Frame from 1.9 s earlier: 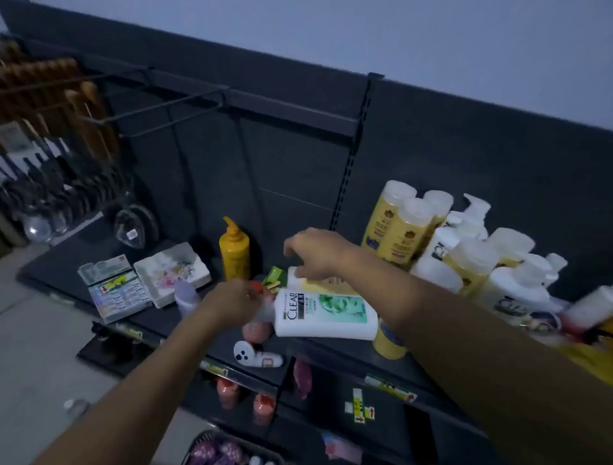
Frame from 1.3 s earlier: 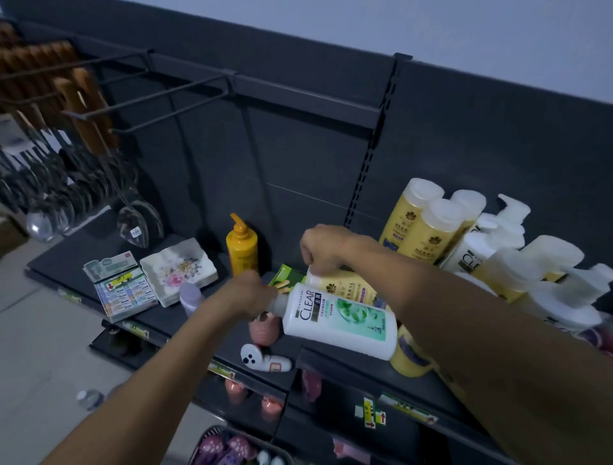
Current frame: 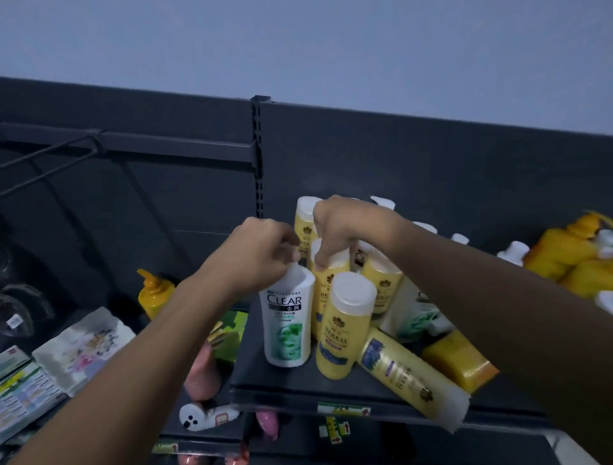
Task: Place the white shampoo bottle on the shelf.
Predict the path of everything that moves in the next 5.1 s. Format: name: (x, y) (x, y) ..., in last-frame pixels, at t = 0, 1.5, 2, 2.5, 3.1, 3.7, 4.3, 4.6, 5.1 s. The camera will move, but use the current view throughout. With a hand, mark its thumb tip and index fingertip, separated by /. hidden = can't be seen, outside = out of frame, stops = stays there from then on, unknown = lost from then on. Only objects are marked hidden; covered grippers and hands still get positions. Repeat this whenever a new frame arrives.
white CLEAR pump bottle: (287, 316) (290, 326) (291, 326) (273, 300) (193, 275) (338, 298) (414, 342) (412, 340) (411, 335)
yellow shampoo bottle with white cap: (328, 283) (338, 269) stops
yellow shampoo bottle with white cap: (412, 380) (412, 351) (414, 341) (418, 346) (280, 333) (294, 318) stops
left hand: (295, 251)/(296, 248) (305, 282)/(304, 256) (304, 281)/(303, 258) (274, 241)/(273, 221) (193, 170)/(201, 144) (385, 193)/(373, 172) (452, 295)/(438, 272) (446, 295)/(431, 266) (349, 261)/(353, 242)
right hand: (318, 270)/(329, 240) (427, 360)/(433, 303) (420, 346)/(411, 291) (424, 351)/(413, 285) (283, 324)/(276, 272) (385, 256)/(386, 213) (498, 288)/(490, 275) (479, 267)/(470, 255) (385, 253)/(393, 234)

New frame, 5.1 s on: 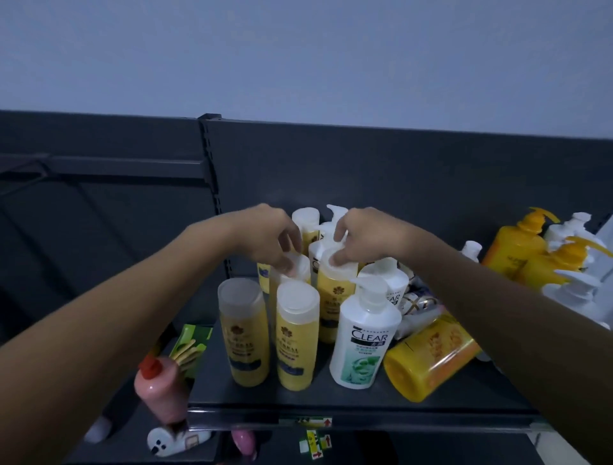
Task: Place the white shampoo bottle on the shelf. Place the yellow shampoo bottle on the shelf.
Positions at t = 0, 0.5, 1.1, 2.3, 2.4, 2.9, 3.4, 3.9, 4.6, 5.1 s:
yellow shampoo bottle with white cap: (287, 276) (267, 279) (248, 280) stops
yellow shampoo bottle with white cap: (335, 292) (324, 292) (298, 281) stops
yellow shampoo bottle with white cap: (286, 243) (286, 243) (286, 243) (286, 243) (286, 243) (286, 243) (286, 243) (286, 243) (282, 255) (251, 244)
yellow shampoo bottle with white cap: (367, 248) (367, 248) (367, 248) (343, 269) (344, 267) (346, 261) (346, 261) (346, 261) (335, 269) (302, 246)
white CLEAR pump bottle: (312, 259) (312, 259) (312, 259) (343, 164) (354, 154) (418, 178) (392, 241) (371, 245) stops
left hand: (295, 270)/(301, 251) (263, 268)/(274, 251) (279, 223)/(283, 215) (346, 98)/(352, 89) (356, 78)/(360, 73) (410, 124)/(409, 121) (390, 233)/(387, 225) (323, 196)/(325, 191) (290, 248)/(296, 225) (246, 244)/(264, 228)
right hand: (331, 259)/(342, 240) (314, 279)/(318, 252) (324, 222)/(333, 210) (344, 251)/(345, 231) (342, 250)/(342, 229) (459, 215)/(452, 208) (452, 237)/(446, 231) (369, 205)/(369, 198) (327, 251)/(339, 240) (291, 243)/(295, 229)

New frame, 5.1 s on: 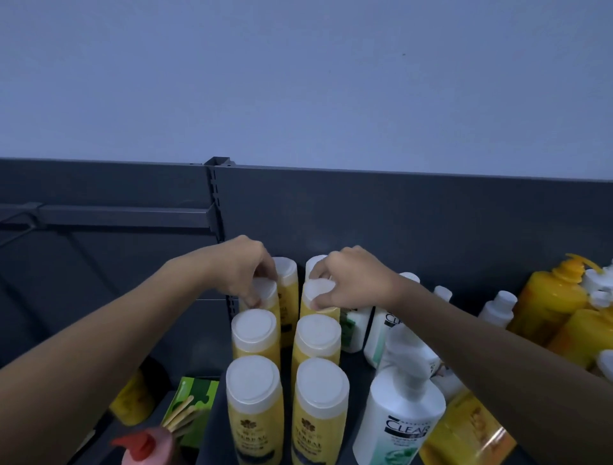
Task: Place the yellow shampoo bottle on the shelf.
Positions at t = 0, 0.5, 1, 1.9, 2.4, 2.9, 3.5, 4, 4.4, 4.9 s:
yellow shampoo bottle with white cap: (285, 292) (288, 293) (278, 283) hidden hidden hidden hidden (290, 278) stops
white CLEAR pump bottle: (388, 326) (388, 326) (388, 326) (388, 326) (405, 319) (369, 307) (371, 322) stops
white CLEAR pump bottle: (407, 353) (407, 353) (407, 353) (381, 347) (380, 352) stops
white CLEAR pump bottle: (353, 324) (353, 324) (353, 324) (362, 305) (357, 296) (359, 278) (367, 296) stops
large yellow pump bottle: (469, 431) (469, 431) (469, 431) (469, 431) (469, 431) (469, 431) (469, 431) (469, 439) (527, 455) outside
left hand: (256, 304)/(276, 282) (291, 278)/(297, 259) (282, 269)/(274, 251) (360, 259)/(366, 248) (351, 261)/(366, 256) (375, 266)/(368, 261) (438, 255)/(431, 246) (456, 315)/(447, 307) (483, 316)/(478, 314) outside
right hand: (308, 303)/(311, 284) (333, 270)/(304, 259) (337, 261)/(333, 241) (388, 343)/(392, 322) (398, 293)/(409, 283) (374, 302)/(396, 300) (507, 338)/(498, 323) (542, 447)/(486, 389) (557, 405)/(519, 386) outside

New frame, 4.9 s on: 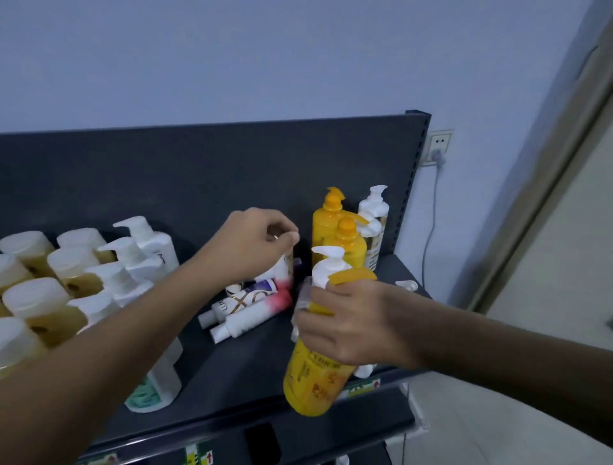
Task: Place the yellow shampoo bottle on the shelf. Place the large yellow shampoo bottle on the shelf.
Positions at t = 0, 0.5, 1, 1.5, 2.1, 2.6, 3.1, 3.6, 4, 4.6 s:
large yellow pump bottle: (321, 362) (381, 373) (328, 359) (293, 343) (300, 333) stops
white pump bottle with gold label: (328, 278) (328, 278) (328, 278) (328, 278) (328, 278) (342, 300) (364, 303) (419, 295) stops
white pump bottle with gold label: (374, 338) (374, 338) (374, 338) (374, 338) (374, 338) (385, 326) (416, 268) (419, 239) (411, 242) (411, 242)
left hand: (295, 234)/(298, 235) (377, 287)/(349, 261) (361, 270)/(338, 261) (294, 233)/(290, 239) (320, 242)/(311, 246) (350, 261)/(343, 245) (382, 256)/(366, 256) (437, 251)/(421, 247) (412, 185)/(395, 186) (389, 205)/(392, 205)
right hand: (326, 308)/(327, 319) (396, 324)/(386, 329) (344, 310)/(327, 318) (284, 301)/(282, 310) (391, 274)/(394, 271) (386, 297)/(399, 301) (403, 270)/(407, 234) (424, 265)/(405, 237) (387, 190)/(381, 176) (382, 200)/(374, 190)

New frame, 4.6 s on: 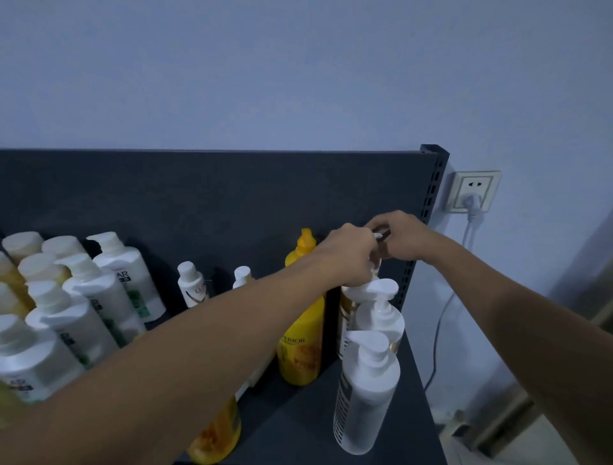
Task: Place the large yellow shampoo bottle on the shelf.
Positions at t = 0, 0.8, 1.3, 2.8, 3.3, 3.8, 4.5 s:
large yellow pump bottle: (215, 430) (195, 403) (239, 415) (228, 392) stops
large yellow pump bottle: (302, 337) (292, 336) (290, 336) (201, 323) stops
small LUX bottle: hidden hidden hidden (209, 330) (167, 334) (116, 372) (116, 363)
small pink and white Dove bottle: (143, 367) (143, 367) (143, 367) (143, 367) (143, 367) (143, 367) (190, 356)
small blue and white Dove bottle: (256, 364) (256, 364) hidden (259, 348) (225, 352) (220, 383) (231, 375)
left hand: (364, 264)/(373, 263) (196, 343)/(190, 331) (251, 336)/(248, 329) (171, 359)/(170, 332) (148, 316)/(152, 302) (123, 324)/(136, 317) (118, 311)/(135, 295)
right hand: (370, 253)/(364, 238) (283, 283)/(298, 268) (287, 282)/(312, 285) (246, 390)/(261, 363) (229, 347)/(234, 349) (229, 329)/(232, 336) (167, 373)/(168, 356)

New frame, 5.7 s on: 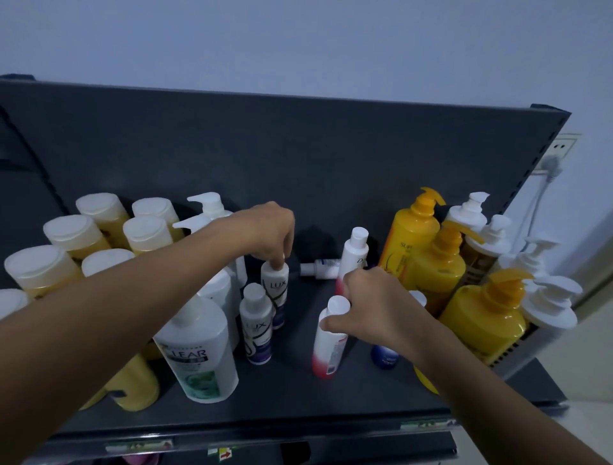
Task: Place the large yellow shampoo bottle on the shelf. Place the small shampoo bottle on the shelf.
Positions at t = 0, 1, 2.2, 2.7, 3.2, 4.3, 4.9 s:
small LUX bottle: (257, 326) (257, 326) (257, 326) (257, 326) (257, 326) (271, 350) (271, 352)
small LUX bottle: (275, 290) hidden (289, 302) (289, 302) (289, 302) hidden (270, 285)
small pink and white Dove bottle: (330, 338) (336, 341) (336, 341) (336, 341) (336, 341) (329, 347) (325, 350)
small pink and white Dove bottle: (352, 259) (354, 263) (318, 297) stops
small blue and white Dove bottle: (391, 345) (391, 345) (391, 345) (403, 329) (391, 335) (382, 356) (382, 356)
small blue and white Dove bottle: (325, 269) (328, 267) (362, 268) (379, 287) (378, 284) (383, 267) (383, 267)
left hand: (278, 263)/(285, 254) (308, 278)/(303, 270) (375, 246)/(359, 247) (392, 259)/(377, 259) (389, 248)/(360, 256) (272, 321)/(272, 305) (275, 276)/(279, 254)
right hand: (320, 315)/(354, 304) (367, 240)/(351, 231) (418, 258)/(427, 250) (408, 303)/(406, 278) (391, 306)/(386, 279) (334, 328)/(325, 310) (310, 288)/(309, 268)

